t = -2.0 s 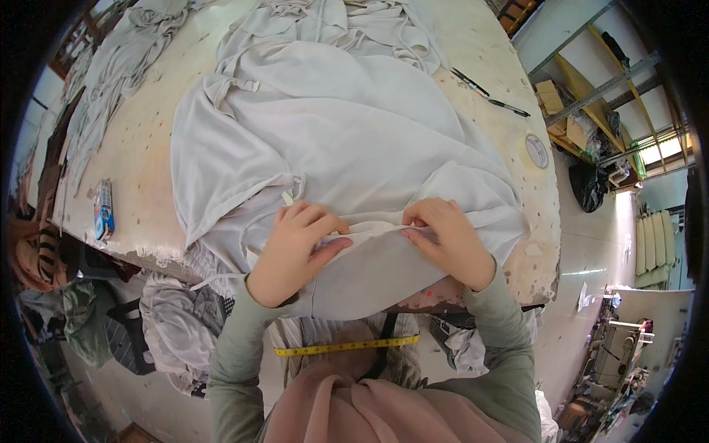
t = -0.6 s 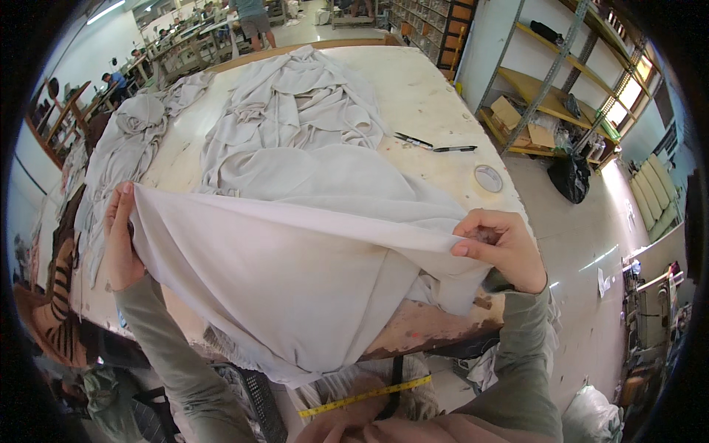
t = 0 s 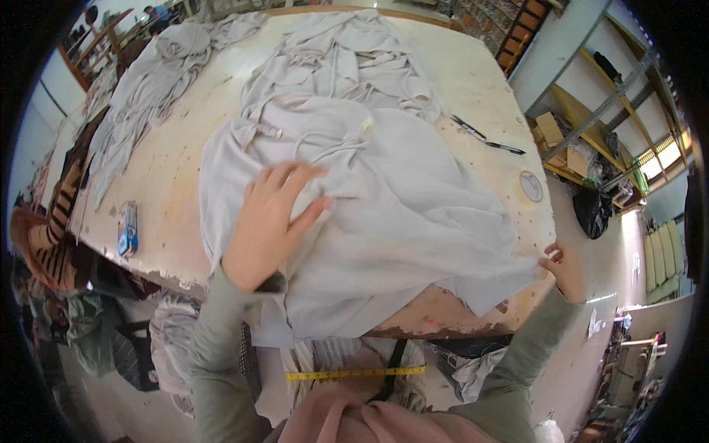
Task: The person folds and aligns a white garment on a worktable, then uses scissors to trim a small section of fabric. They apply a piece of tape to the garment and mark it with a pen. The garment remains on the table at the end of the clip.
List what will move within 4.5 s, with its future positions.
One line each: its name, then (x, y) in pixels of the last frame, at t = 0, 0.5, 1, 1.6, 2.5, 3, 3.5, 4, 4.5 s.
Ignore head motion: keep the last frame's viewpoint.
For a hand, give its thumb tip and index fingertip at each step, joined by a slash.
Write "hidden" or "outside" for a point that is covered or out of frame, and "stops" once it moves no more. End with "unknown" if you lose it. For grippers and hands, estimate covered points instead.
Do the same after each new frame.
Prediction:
white wrap skirt with ties: (360, 221) (325, 227) (303, 225) (318, 229) (331, 210) (325, 220) (322, 229) (351, 217) (332, 209)
left hand: (319, 201)/(314, 177) (277, 280)/(267, 279) (281, 308)/(279, 298) (272, 319)/(289, 313) (285, 243)/(287, 225) (191, 330)/(183, 338) (189, 294)/(185, 287) (268, 245)/(265, 222) (406, 241)/(417, 210)
right hand: (538, 251)/(544, 246) (330, 174)/(327, 169) (368, 160)/(364, 159) (493, 182)/(501, 182) (326, 224)/(295, 191) (297, 185)/(281, 173) (371, 180)/(356, 147) (489, 225)/(500, 214) (494, 210)/(485, 188)

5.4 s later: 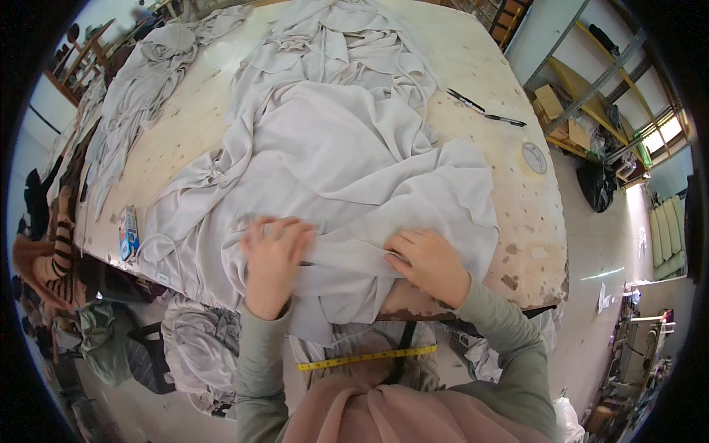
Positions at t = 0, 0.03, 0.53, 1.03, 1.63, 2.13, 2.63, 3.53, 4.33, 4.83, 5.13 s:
white wrap skirt with ties: (327, 205) (326, 205) (332, 200) (332, 209) (336, 202) (339, 204) (343, 196) (353, 204) (347, 199) (349, 206) (359, 210)
left hand: (306, 245)/(302, 223) (323, 244)/(321, 223) (206, 322)/(200, 306) (206, 243)/(206, 247) (319, 229)/(315, 217) (311, 215)/(305, 202) (346, 198)/(353, 205) (356, 180)/(352, 166) (226, 162)/(234, 169) (231, 163)/(223, 156) (320, 215)/(332, 189)
right hand: (386, 259)/(389, 243) (384, 260)/(387, 245) (439, 221)/(435, 200) (484, 185)/(478, 168) (400, 194)/(395, 185) (428, 165)/(424, 161) (441, 187)/(431, 171) (429, 188)/(411, 151) (449, 167)/(437, 166) (526, 141)/(535, 137) (446, 139)/(437, 128)

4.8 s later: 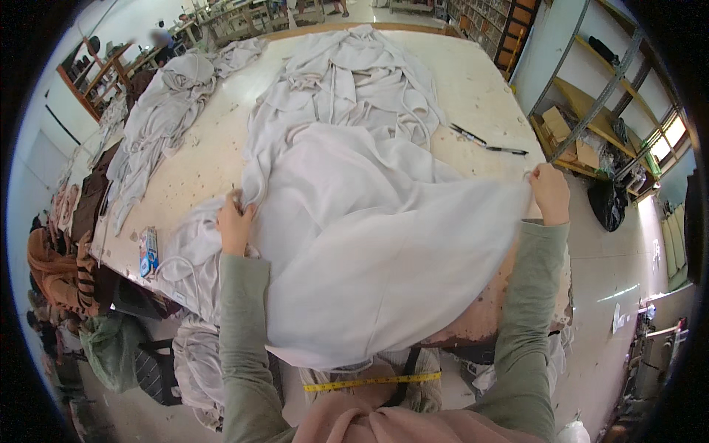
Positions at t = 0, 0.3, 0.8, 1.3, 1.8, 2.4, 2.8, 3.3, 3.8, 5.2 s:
white wrap skirt with ties: (354, 244) (359, 248) (373, 256) (410, 280) (355, 194) (363, 244) (385, 250) (383, 252) (363, 240) (506, 313)
left hand: (248, 199)/(240, 192) (326, 252)/(336, 230) (382, 323)/(371, 287) (282, 271)/(297, 250) (166, 159)/(164, 137) (174, 257)/(176, 245) (245, 262)/(247, 249) (448, 259)/(463, 235) (348, 255)/(344, 244) (403, 353)/(425, 331)
right hand: (525, 174)/(534, 169) (444, 180)/(436, 169) (442, 158)/(442, 156) (641, 188)/(637, 178) (593, 204)/(588, 205) (490, 302)/(491, 298) (516, 254)/(518, 248) (474, 261)/(472, 251) (445, 332)/(439, 323) (506, 341)/(516, 301)

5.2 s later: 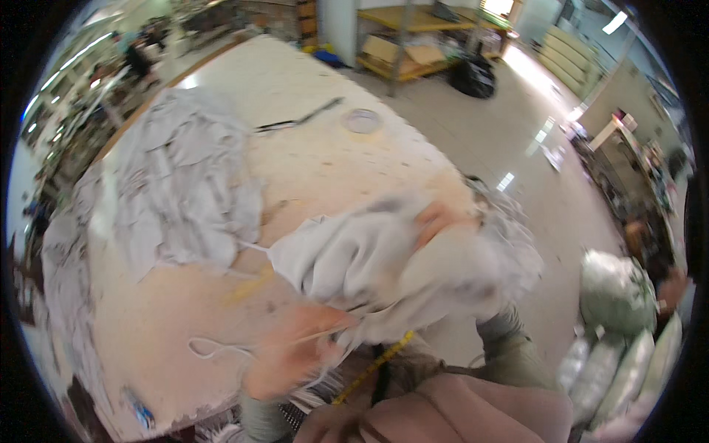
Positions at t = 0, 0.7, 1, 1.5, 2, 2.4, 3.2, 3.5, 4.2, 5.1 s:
white wrap skirt with ties: (393, 260) (495, 254) (470, 298) stops
white wrap skirt with ties: (188, 188) (192, 192) (149, 215) (171, 264) (208, 245) (207, 246) (200, 260) (172, 287) (146, 213) (202, 295)
black pen: (319, 112) (319, 112) (319, 112) (319, 112) (306, 106) (310, 108) (337, 111) (319, 106) stops
small black thread scissors: (276, 126) (276, 126) (276, 126) (276, 126) (280, 95) (324, 116) (300, 113) stops
left hand: (331, 357)/(332, 327) (172, 203)/(165, 200) (74, 286)/(76, 260) (150, 238)/(157, 211) (195, 222)/(173, 209) (186, 216)/(177, 212) (165, 216)/(154, 212) (203, 214)/(189, 196) (223, 236)/(207, 198) (231, 383)/(219, 368)
right hand: (423, 278)/(406, 236) (518, 227)/(519, 215) (426, 170)/(423, 148) (323, 133)/(323, 101) (308, 108)/(306, 100) (331, 97)/(325, 93) (354, 108)/(356, 105) (240, 173)/(239, 189) (143, 135)/(138, 158) (351, 152)/(351, 120)

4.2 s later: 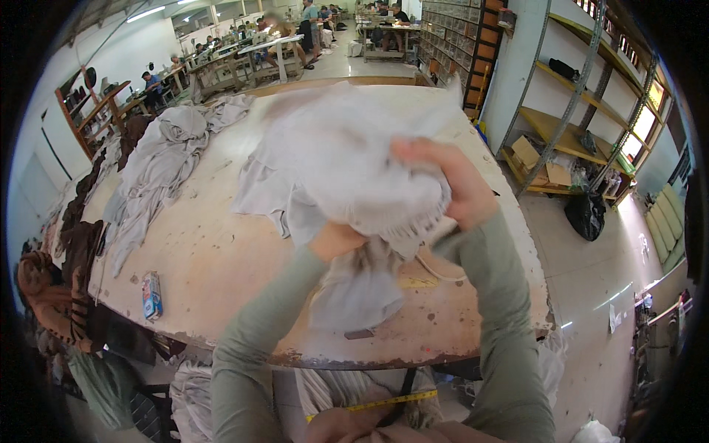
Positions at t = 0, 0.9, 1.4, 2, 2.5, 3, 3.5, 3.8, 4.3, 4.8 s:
white wrap skirt with ties: (360, 183) (377, 268) (370, 253) (355, 273) (341, 291) (307, 195) (317, 252) (323, 250) (319, 267) (316, 273)
left hand: (366, 236)/(377, 201) (323, 344)/(327, 327) (173, 241)/(167, 221) (243, 305)/(227, 284) (233, 268)/(239, 255) (147, 278)/(150, 260) (191, 350)/(179, 344) (283, 346)/(277, 325) (277, 364)/(270, 363) (269, 372)/(268, 380)
right hand: (410, 136)/(382, 142) (498, 237)/(511, 216) (566, 194)/(562, 178) (544, 234)/(545, 208) (416, 273)/(407, 259) (513, 221)/(505, 202) (455, 310)/(451, 292) (341, 305)/(326, 292) (384, 311)/(374, 308) (415, 318)/(407, 323)

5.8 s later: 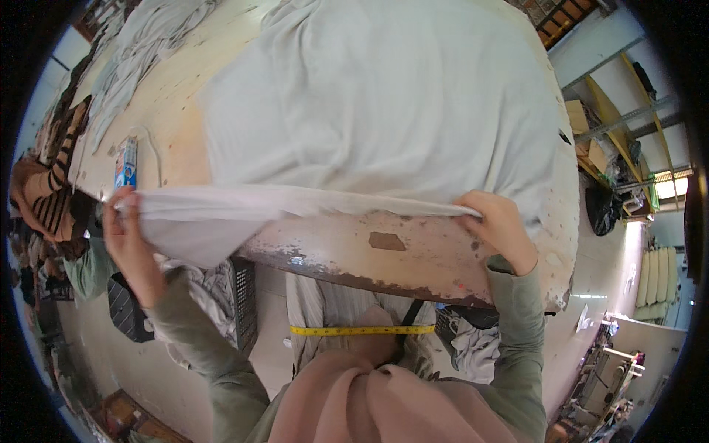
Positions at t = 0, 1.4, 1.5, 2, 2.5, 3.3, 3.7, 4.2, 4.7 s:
white wrap skirt with ties: (377, 122) (406, 114) (404, 114) (379, 134) (368, 152) (406, 90) (412, 89) (411, 89) (419, 86)
left hand: (130, 197)/(130, 191) (315, 204)/(318, 204) (313, 216)/(317, 207) (196, 253)/(195, 237) (195, 279)/(207, 264) (382, 205)/(376, 175) (387, 206)/(382, 183) (398, 218)/(397, 197) (238, 169)/(238, 148)
right hand: (465, 218)/(455, 202) (501, 231)/(491, 218) (512, 223)/(503, 207) (563, 267)/(563, 255) (562, 245)/(567, 233) (419, 183)/(410, 147) (413, 193)/(406, 168) (396, 189)/(388, 188) (547, 109)/(549, 119)

